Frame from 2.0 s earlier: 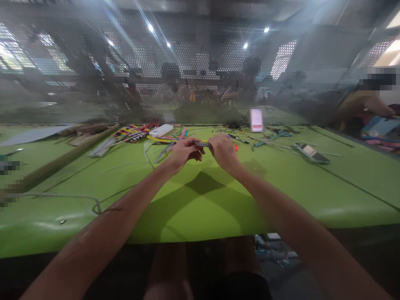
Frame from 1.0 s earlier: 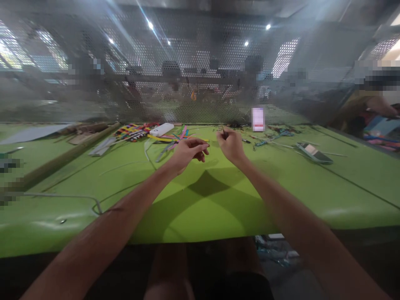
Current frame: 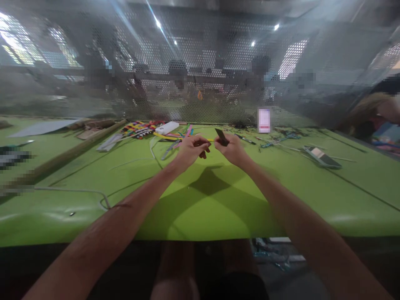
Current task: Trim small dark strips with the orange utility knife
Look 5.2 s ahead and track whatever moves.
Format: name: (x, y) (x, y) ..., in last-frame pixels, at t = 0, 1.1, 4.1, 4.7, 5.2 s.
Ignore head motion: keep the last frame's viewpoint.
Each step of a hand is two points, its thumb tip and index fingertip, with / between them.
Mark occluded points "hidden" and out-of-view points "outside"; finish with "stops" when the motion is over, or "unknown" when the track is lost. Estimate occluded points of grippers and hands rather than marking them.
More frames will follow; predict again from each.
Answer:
orange utility knife: (223, 139) (242, 142) (214, 147) (209, 143) (206, 139)
left hand: (211, 145)/(209, 146) (227, 172)/(229, 169) (218, 151)/(209, 156) (213, 146)/(205, 151) (210, 142)/(205, 148)
right hand: (215, 143)/(219, 146) (227, 139)/(227, 135) unknown

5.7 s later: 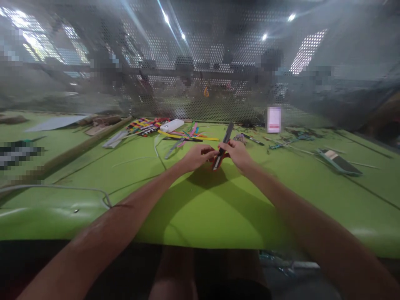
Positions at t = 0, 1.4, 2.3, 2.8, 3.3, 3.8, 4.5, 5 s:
orange utility knife: (223, 148) (224, 147) (229, 144) (236, 140) (225, 153) (229, 151) (225, 157) (226, 153)
left hand: (216, 150)/(213, 157) (215, 153)/(214, 152) (219, 162)/(217, 160) (217, 146)/(213, 145) (221, 143)/(215, 143) (220, 144)/(214, 141) (221, 144)/(214, 140) (227, 149)/(219, 147)
right hand: (219, 140)/(223, 145) (215, 152)/(215, 148) (217, 142)/(222, 145) (221, 140)/(231, 147) (220, 145)/(226, 155) (218, 145)/(226, 154) (216, 154)/(227, 159) (220, 150)/(224, 159)

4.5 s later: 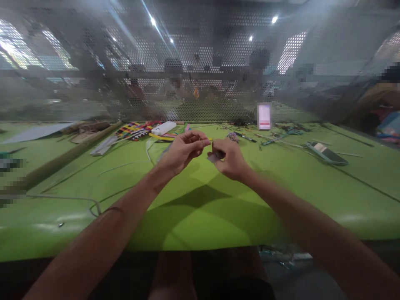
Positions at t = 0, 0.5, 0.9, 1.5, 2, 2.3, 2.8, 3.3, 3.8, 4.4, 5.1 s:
left hand: (212, 142)/(205, 139) (218, 147)/(211, 145) (220, 147)/(211, 146) (221, 148)/(212, 148) (218, 147)/(211, 141) (216, 147)/(211, 141) (216, 148)/(210, 143) stops
right hand: (209, 153)/(220, 157) (212, 149)/(217, 157) (211, 148)/(219, 157) (209, 149)/(217, 157) (205, 145)/(215, 159) (207, 147)/(215, 158) (210, 149)/(217, 158) stops

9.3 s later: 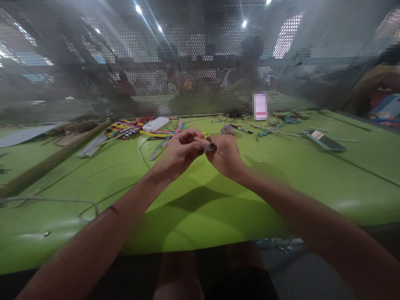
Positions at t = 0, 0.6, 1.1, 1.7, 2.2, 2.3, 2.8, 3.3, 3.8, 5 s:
orange utility knife: (212, 148) (212, 145) (227, 133) (227, 134) (227, 137) (228, 136) (232, 138) (235, 138) (235, 146) (228, 164)
small dark strip: (207, 142) (205, 141) (206, 132) (207, 134) (207, 134) (207, 133) (208, 137) (214, 148) (219, 149) (216, 146)
left hand: (207, 143)/(200, 136) (205, 141)/(201, 135) (207, 130)/(199, 130) (211, 135)/(201, 133) (209, 135)/(204, 136) (208, 133)/(204, 134) (206, 136)/(207, 140) (216, 149)/(212, 150) (220, 152)/(217, 151) (212, 152)/(218, 156)
right hand: (203, 145)/(209, 154) (204, 144)/(211, 154) (207, 129)/(212, 136) (206, 128)/(212, 133) (207, 133)/(211, 136) (208, 132)/(213, 134) (213, 145)/(216, 147) (212, 140)/(218, 142) (228, 131)/(229, 143) (221, 146)/(221, 156)

